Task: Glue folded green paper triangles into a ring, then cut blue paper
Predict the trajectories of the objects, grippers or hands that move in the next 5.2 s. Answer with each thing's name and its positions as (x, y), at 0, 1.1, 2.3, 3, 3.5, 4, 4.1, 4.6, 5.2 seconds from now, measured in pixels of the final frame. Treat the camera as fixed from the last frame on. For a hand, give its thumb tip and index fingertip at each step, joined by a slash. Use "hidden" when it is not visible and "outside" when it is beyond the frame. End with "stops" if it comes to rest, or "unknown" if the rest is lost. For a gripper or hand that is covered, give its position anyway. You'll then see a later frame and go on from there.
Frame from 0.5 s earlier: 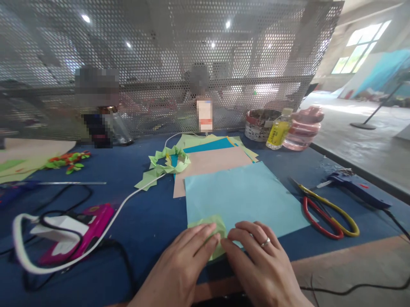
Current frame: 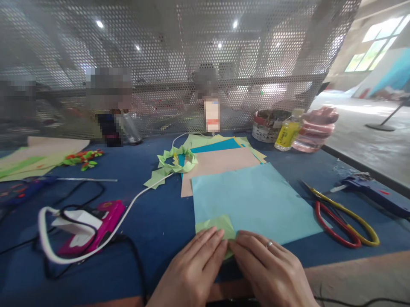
small green paper square: (217, 230) (235, 282) (268, 298) (264, 287) (261, 274) (263, 248) (264, 240) (255, 230) (257, 229)
light blue paper sheet: (247, 206) (224, 222) (224, 237) (224, 230) (227, 221) (233, 216) (236, 214) (227, 228) (225, 215)
left hand: (204, 261)/(228, 241) (212, 273)/(228, 270) (237, 295)/(248, 285) (233, 297)/(245, 285) unknown
right hand: (246, 252)/(230, 250) (270, 293)/(249, 277) (290, 298)/(271, 286) (290, 274)/(271, 276) (285, 274)/(271, 272) (278, 257)/(281, 269) (276, 254)/(280, 266) (273, 245)/(282, 267) (271, 245)/(285, 268)

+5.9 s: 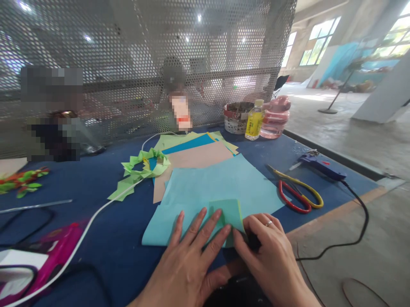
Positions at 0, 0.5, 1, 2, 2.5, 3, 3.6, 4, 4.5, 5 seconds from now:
small green paper square: (227, 216) (242, 216) (244, 221) (245, 223) (245, 221) (245, 219) (246, 192) stops
left hand: (221, 268)/(231, 229) (223, 271)/(232, 230) (223, 272)/(231, 230) (223, 266)/(232, 230) (223, 267)/(232, 228) (224, 271)/(233, 229) (225, 272)/(234, 230) (222, 268)/(230, 227) (158, 223)/(153, 206) (161, 223)/(155, 233)
right hand: (239, 226)/(251, 245) (239, 228)/(246, 199) (257, 224)/(252, 208) (249, 208)/(244, 193) (248, 200)/(240, 204) (249, 204)/(246, 208) (255, 175)/(251, 173) (237, 226)/(245, 233) (237, 217)/(246, 229) (239, 214)/(245, 225)

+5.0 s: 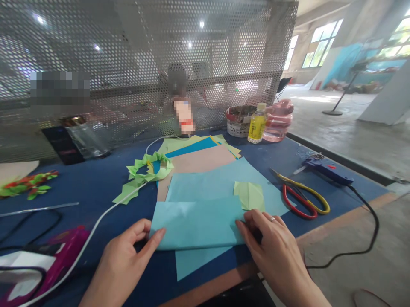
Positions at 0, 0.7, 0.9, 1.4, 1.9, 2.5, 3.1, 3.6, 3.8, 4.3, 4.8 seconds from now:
small green paper square: (249, 196) (249, 196) (249, 196) (248, 196) (251, 198) (252, 183) (230, 224) stops
left hand: (164, 227)/(158, 237) (168, 230)/(164, 206) (223, 271)/(228, 229) (239, 279)/(239, 233) (236, 276)/(238, 233) (238, 280)/(240, 233) (230, 274)/(234, 233) (229, 266)/(222, 220) (230, 276)/(234, 232) (228, 268)/(233, 231) (233, 280)/(235, 231)
right hand: (242, 219)/(248, 231) (242, 219)/(245, 231) (242, 220)/(244, 230) (254, 194)/(252, 186) (254, 185)/(257, 185) (254, 183)/(255, 185) (231, 218)/(224, 203) (232, 220)/(224, 202) (232, 219)/(226, 200) (241, 213)/(240, 206) (242, 205)/(245, 209)

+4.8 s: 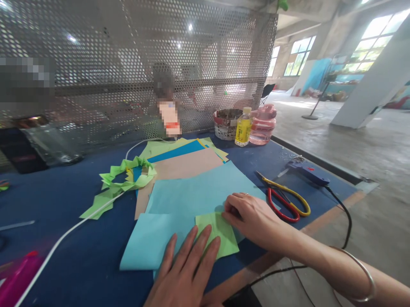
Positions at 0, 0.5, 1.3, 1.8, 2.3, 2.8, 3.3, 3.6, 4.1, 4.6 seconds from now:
small green paper square: (217, 235) (216, 235) (216, 235) (216, 235) (221, 227) (240, 197) stops
left hand: (218, 296)/(221, 241) (221, 299)/(222, 242) (218, 297)/(222, 244) (220, 297)/(223, 243) (222, 299)/(224, 243) (221, 296)/(224, 244) (221, 298)/(220, 242) (206, 284)/(211, 239) outside/(145, 259) outside/(135, 268)
right hand: (228, 211)/(231, 216) (230, 212)/(232, 216) (229, 212)/(232, 217) (229, 212)/(231, 217) (235, 204)/(237, 211) (241, 227)/(222, 210) outside/(209, 249) (221, 286)/(208, 250) outside/(208, 249) (228, 296)/(222, 247)

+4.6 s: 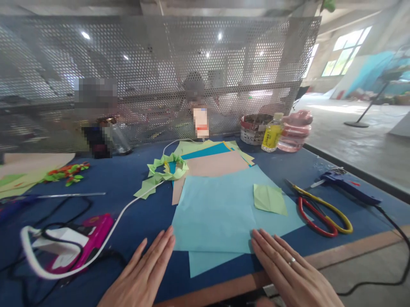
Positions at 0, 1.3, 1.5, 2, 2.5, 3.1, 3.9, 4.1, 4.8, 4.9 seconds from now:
light blue paper sheet: (215, 217) (215, 214) (215, 212) (212, 230) (213, 225) (209, 203) (227, 255) (226, 253) (216, 215) (216, 213)
left hand: outside/(179, 241) (170, 240)/(187, 223) (171, 236)/(184, 228) (170, 258)/(172, 231) (179, 238)/(180, 235) unknown
right hand: (256, 288)/(251, 242) (247, 242)/(237, 221) (250, 240)/(237, 221) (257, 229)/(265, 241) (252, 227)/(252, 229) (262, 182)/(256, 169) (272, 265)/(251, 216) outside/(254, 237) (245, 208)/(262, 219) (244, 205)/(261, 216)

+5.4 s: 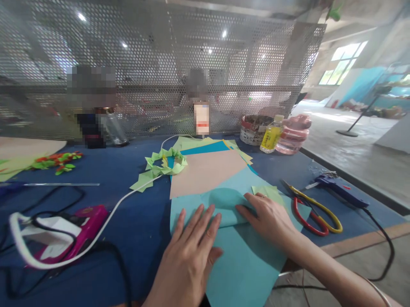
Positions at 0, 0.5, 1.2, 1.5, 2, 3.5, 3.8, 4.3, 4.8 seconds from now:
left hand: (214, 244)/(222, 215) (226, 264)/(227, 220) (229, 271)/(226, 219) (228, 272)/(226, 220) (230, 275)/(230, 222) (208, 251)/(204, 212) (193, 257)/(186, 218) (178, 221)/(176, 211) (178, 222)/(182, 211)
right hand: (239, 205)/(245, 208) (239, 205)/(244, 210) (241, 205)/(242, 200) (245, 202)/(244, 195) (250, 207)/(245, 190) (253, 240)/(230, 227) stops

